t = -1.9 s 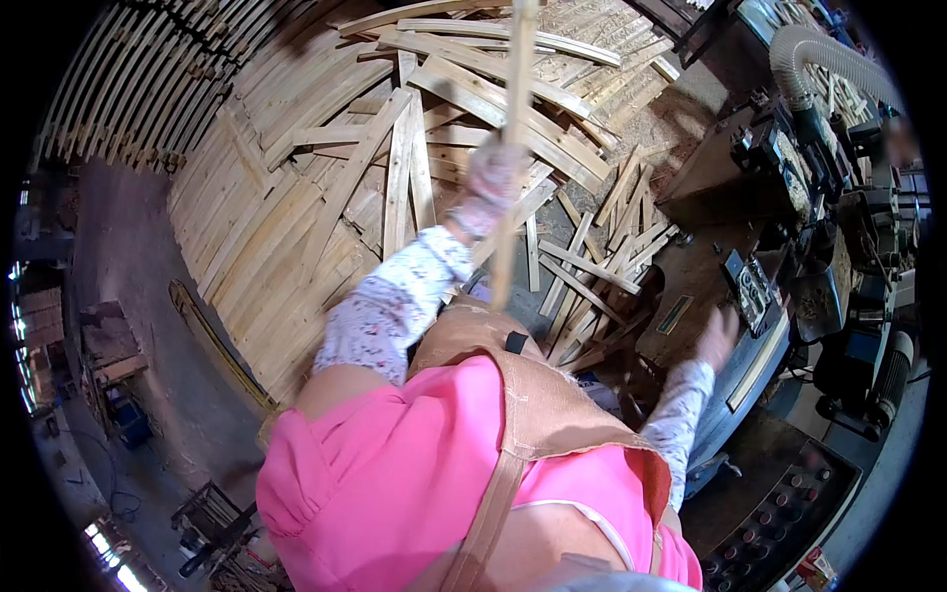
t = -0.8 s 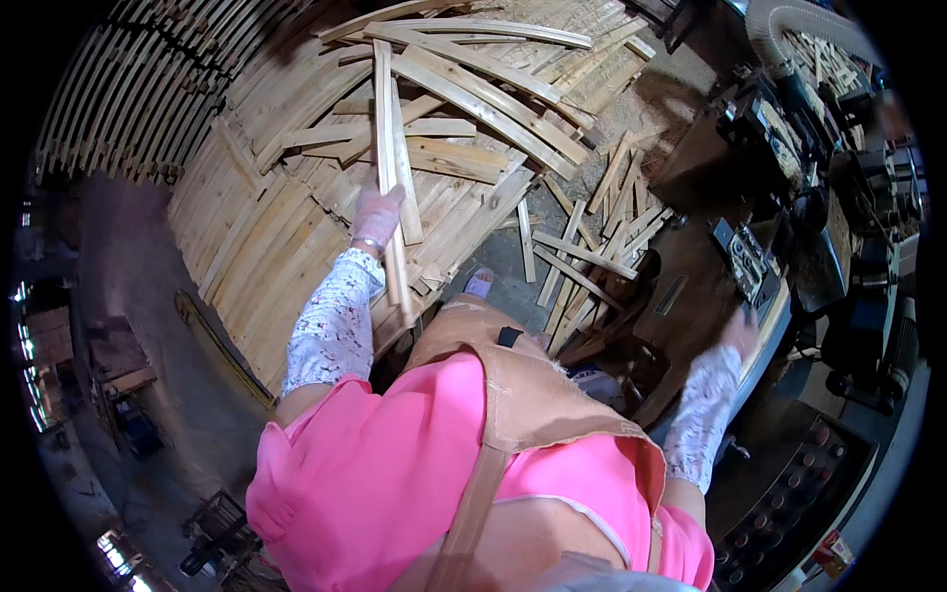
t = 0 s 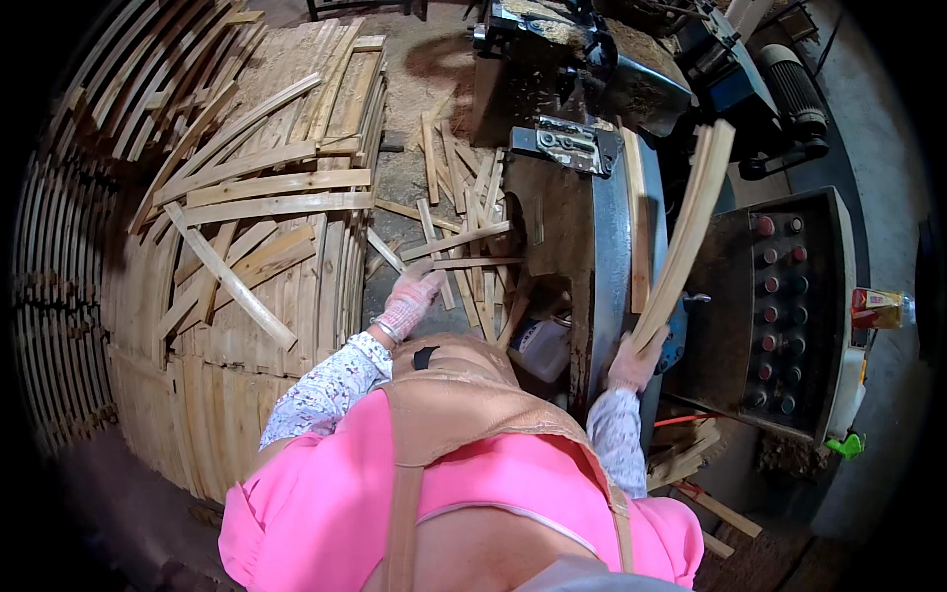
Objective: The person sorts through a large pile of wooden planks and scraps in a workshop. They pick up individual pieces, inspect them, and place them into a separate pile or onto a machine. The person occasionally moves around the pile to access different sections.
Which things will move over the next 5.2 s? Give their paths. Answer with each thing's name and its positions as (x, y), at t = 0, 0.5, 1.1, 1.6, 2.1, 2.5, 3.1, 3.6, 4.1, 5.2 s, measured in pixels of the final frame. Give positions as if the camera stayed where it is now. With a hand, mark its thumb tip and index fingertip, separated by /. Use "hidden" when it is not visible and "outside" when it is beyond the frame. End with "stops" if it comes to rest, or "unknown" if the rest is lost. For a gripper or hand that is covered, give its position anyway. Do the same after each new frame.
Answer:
pair of curved wooden slats: (688, 232) (661, 165) (688, 186) (636, 199) (639, 211) (636, 206) hidden hidden hidden hidden
curved wooden slat: (229, 277) (229, 277) (229, 277) (229, 277) (207, 262) (179, 275) (643, 217) (625, 147) (600, 134) hidden
curved wooden slat: (278, 206) (278, 206) (278, 206) (278, 206) (278, 206) (278, 206) (283, 207) (278, 199) (373, 154) (615, 141)
curved wooden slat: (237, 167) (237, 167) (237, 167) (237, 167) (237, 167) (237, 167) (237, 167) (237, 167) (237, 167) (439, 108)
left hand: (440, 273)/(435, 264) (380, 244)/(367, 239) (358, 272)/(342, 264) (296, 272)/(266, 275) (266, 317)/(258, 328) (307, 286)/(318, 282) (307, 207)/(308, 193) (292, 198)/(299, 184) (326, 174)/(328, 138) (351, 156)/(351, 122)
right hand: (631, 334)/(665, 322) (634, 258)/(659, 247) (651, 271)/(674, 268) (630, 311)/(648, 299) (636, 294)/(642, 289) (563, 186)/(562, 176) (631, 309)/(647, 293) (628, 174)/(635, 168) (435, 230)/(449, 204) (500, 217)/(505, 202)

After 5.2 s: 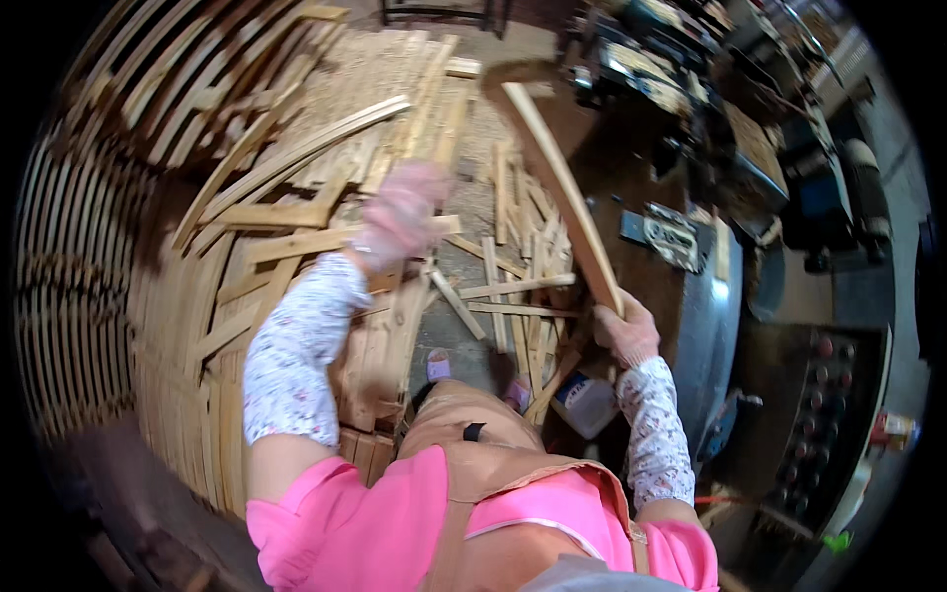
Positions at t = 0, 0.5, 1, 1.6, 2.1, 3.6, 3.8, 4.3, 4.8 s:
curved wooden slat: (565, 192) (719, 280) (737, 276) hidden hidden hidden hidden hidden hidden
knotty wooden slat: (343, 238) (343, 238) (343, 238) (343, 238) (343, 238) (343, 238) (343, 238) (343, 238) (413, 234)
curved wooden slat: hidden hidden (440, 293) (720, 284) (718, 257) hidden hidden hidden hidden
curved wooden slat: (303, 149) (298, 154) (375, 191) (397, 167) (607, 209) hidden hidden hidden hidden
curved wooden slat: (234, 160) (237, 169) (286, 208) (286, 208) (286, 208) (716, 288) (716, 243) (718, 249) hidden
curved wooden slat: hidden hidden (263, 203) (263, 203) (263, 203) (288, 163) (301, 129) (403, 227) (386, 201)
left hand: (449, 222)/(452, 181) (302, 246)/(294, 228) (547, 381)/(556, 359) (363, 255)/(351, 222) (456, 212)/(429, 182) (271, 216)/(257, 205) (291, 200)/(281, 188) (386, 273)/(371, 248) (352, 260)/(331, 239)
right hand: (598, 309)/(602, 289) (710, 341)/(716, 334) (485, 346)/(488, 334) (706, 343)/(714, 337) (609, 278)/(601, 266) (701, 359)/(712, 358) (700, 263)/(708, 256) (466, 272)/(470, 257) (428, 242)/(427, 246)

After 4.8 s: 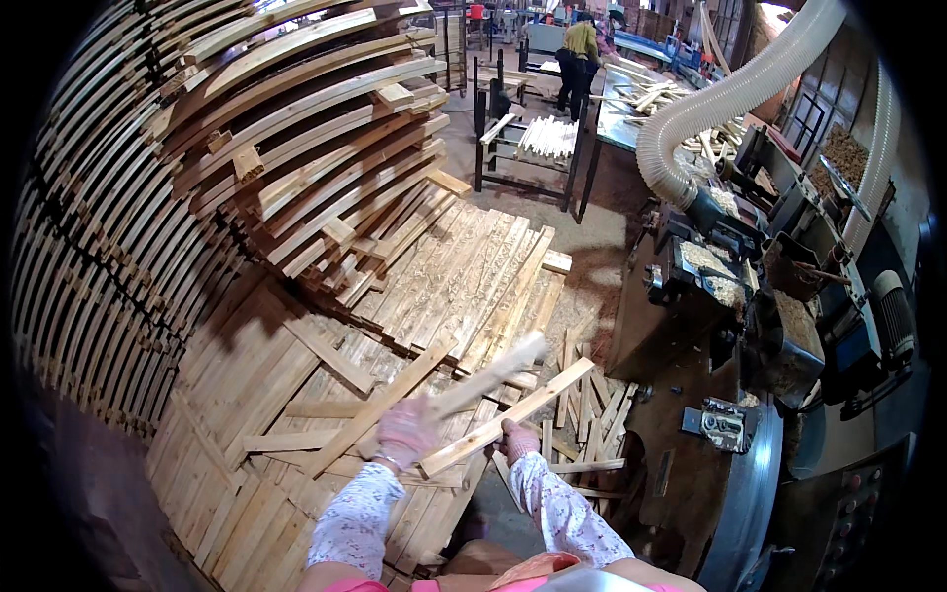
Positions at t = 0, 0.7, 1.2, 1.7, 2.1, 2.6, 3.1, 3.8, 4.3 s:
knotty wooden slat: (506, 417) (760, 516) (760, 474) (786, 457) hidden hidden hidden hidden hidden
curved wooden slat: (481, 380) (398, 375) (428, 397) (690, 352) (736, 533) (762, 433) hidden hidden hidden
curved wooden slat: (382, 403) (394, 391) (416, 415) (686, 352) (726, 543) (798, 400) (742, 539) hidden hidden
short wooden slat: (329, 355) (329, 355) (329, 355) (329, 355) (329, 355) (329, 355) (316, 353) (549, 342) hidden
curved wooden slat: (303, 441) (303, 441) (303, 441) (303, 441) (303, 441) (303, 441) (303, 441) (303, 441) (343, 474)
left hand: (435, 423)/(418, 399) (387, 451)/(359, 430) (435, 503)/(400, 473) (695, 440)/(692, 422) (682, 540)/(672, 521) (538, 452)/(517, 437) (354, 366)/(348, 374) (510, 498)/(494, 456) (375, 479)/(378, 449)
right hand: (506, 421)/(504, 425) (725, 548)/(739, 533) (730, 524)/(741, 510) (687, 490)/(699, 452) outside (760, 476)/(776, 464) outside (570, 446)/(573, 439) (654, 464)/(666, 449)

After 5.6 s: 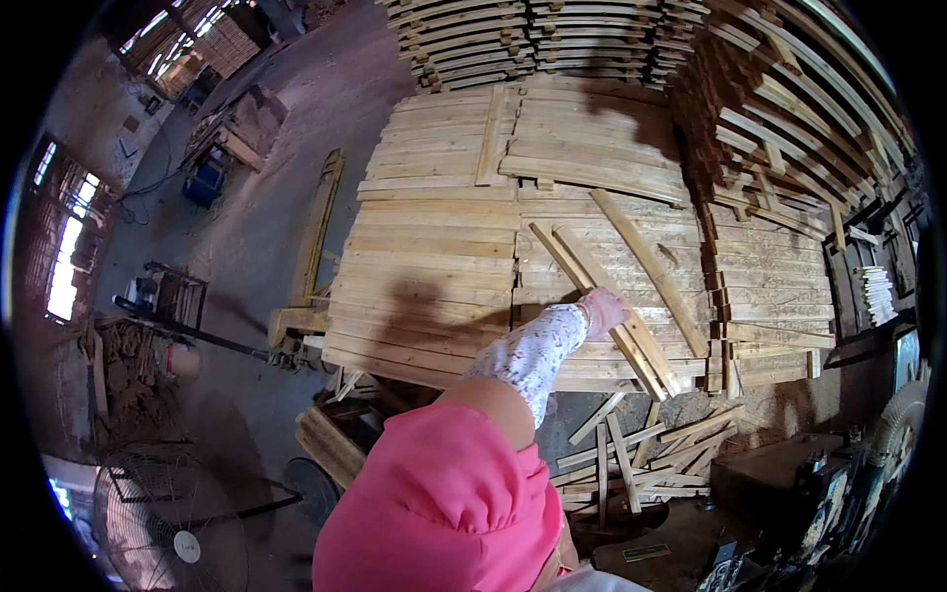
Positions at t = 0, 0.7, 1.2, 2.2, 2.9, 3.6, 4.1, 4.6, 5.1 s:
curved wooden slat: (614, 306) (737, 432) hidden hidden hidden hidden hidden hidden hidden
curved wooden slat: (604, 315) (604, 315) (624, 309) (828, 432) outside hidden hidden hidden hidden
curved wooden slat: (651, 271) (651, 271) (651, 271) (827, 423) (668, 514) outside outside outside hidden
pair of curved wooden slats: hidden hidden hidden hidden hidden (428, 377) (423, 372) (640, 482) outside
left hand: (602, 330)/(620, 317) (736, 457)/(737, 442) (626, 337)/(638, 321) (758, 444)/(775, 415) (674, 485)/(679, 486) (629, 495)/(650, 466) (438, 374)/(459, 352) (670, 449)/(679, 445) (560, 488)/(573, 466)
right hand: (680, 564)/(682, 568) (705, 515)/(708, 512) outside (662, 503)/(688, 489) outside outside outside (558, 514)/(603, 511) outside

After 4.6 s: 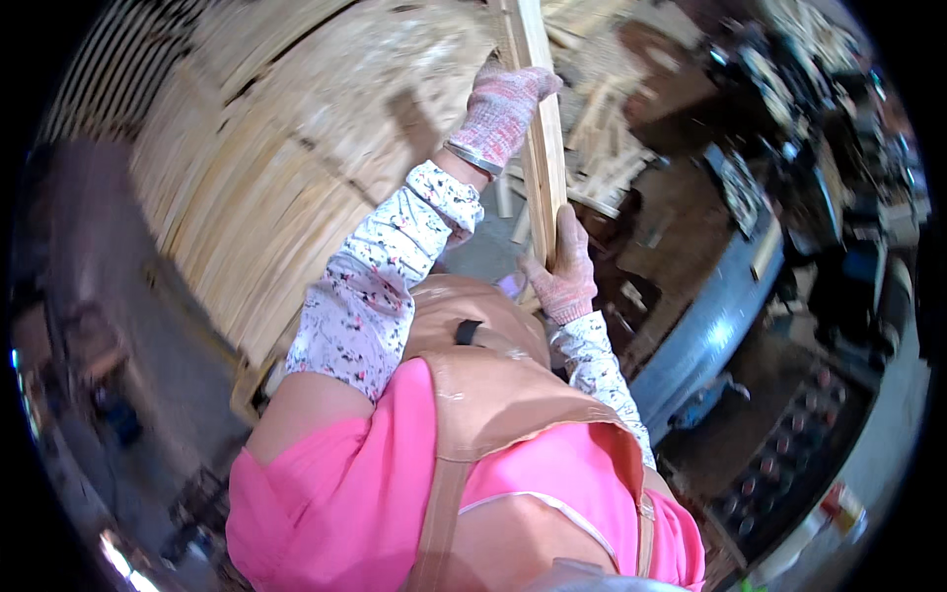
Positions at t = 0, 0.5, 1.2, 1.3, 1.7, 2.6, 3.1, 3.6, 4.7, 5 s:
pair of curved wooden slats: (537, 130) (750, 312) (729, 307) (724, 316) (759, 270) hidden hidden hidden hidden hidden
low wooden bench: (350, 430) (350, 430) (350, 430) (350, 430) (350, 430) (392, 429) (396, 406) (456, 450) stops
bundle of wooden slats: hidden hidden hidden hidden hidden (367, 365) (367, 365) (367, 365) (377, 360) (379, 341)
left hand: (544, 100)/(548, 93) (520, 242)/(510, 218) (459, 252)/(454, 228) (453, 252)/(449, 228) (398, 359)/(382, 349) (424, 411)/(423, 416) (415, 416)/(415, 416) (467, 452)/(474, 465) (411, 330)/(417, 335) (428, 336)/(434, 339)
right hand: (540, 258)/(567, 212) (680, 373)/(704, 371) (649, 388)/(672, 388) (648, 389)/(671, 389) (737, 296)/(747, 292) (425, 279)/(415, 269) (398, 303)/(397, 287) (386, 317)/(380, 308) (392, 303)/(385, 302) (372, 304)/(361, 306)

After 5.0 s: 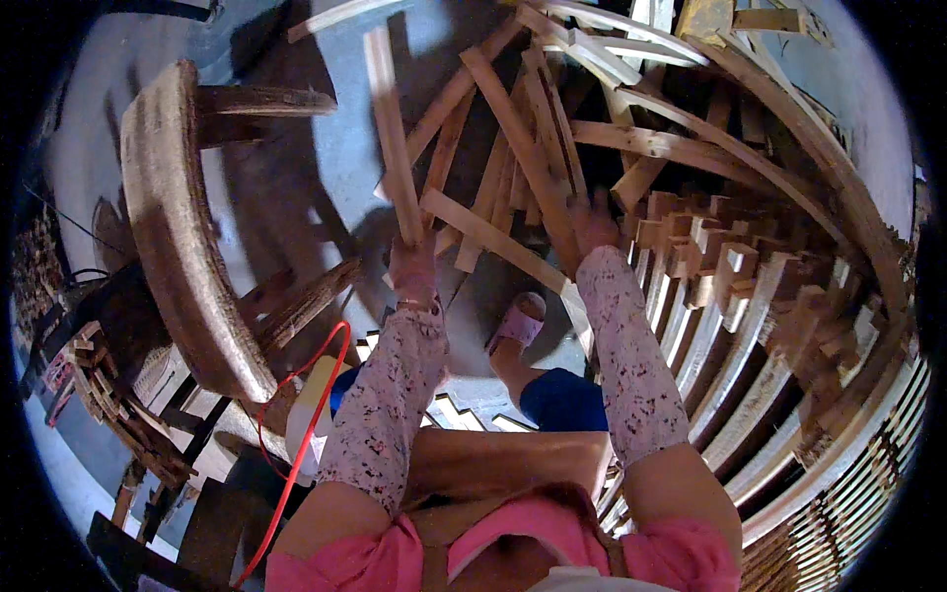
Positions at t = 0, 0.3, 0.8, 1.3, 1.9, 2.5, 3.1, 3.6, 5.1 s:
bundle of wooden slats: (503, 170) (508, 165) (482, 164) (493, 164) (473, 156) (249, 58) hidden hidden hidden
left hand: (437, 241)/(423, 235) (505, 215)/(503, 192) (406, 167)/(405, 144) (445, 160)/(452, 166) (436, 157)/(451, 158) (384, 248)/(357, 221) unknown
right hand: (564, 223)/(576, 198) (559, 188)/(571, 184) (550, 158)/(566, 154) (544, 156)/(534, 154) (503, 161)/(498, 163) (441, 271)/(442, 93) unknown

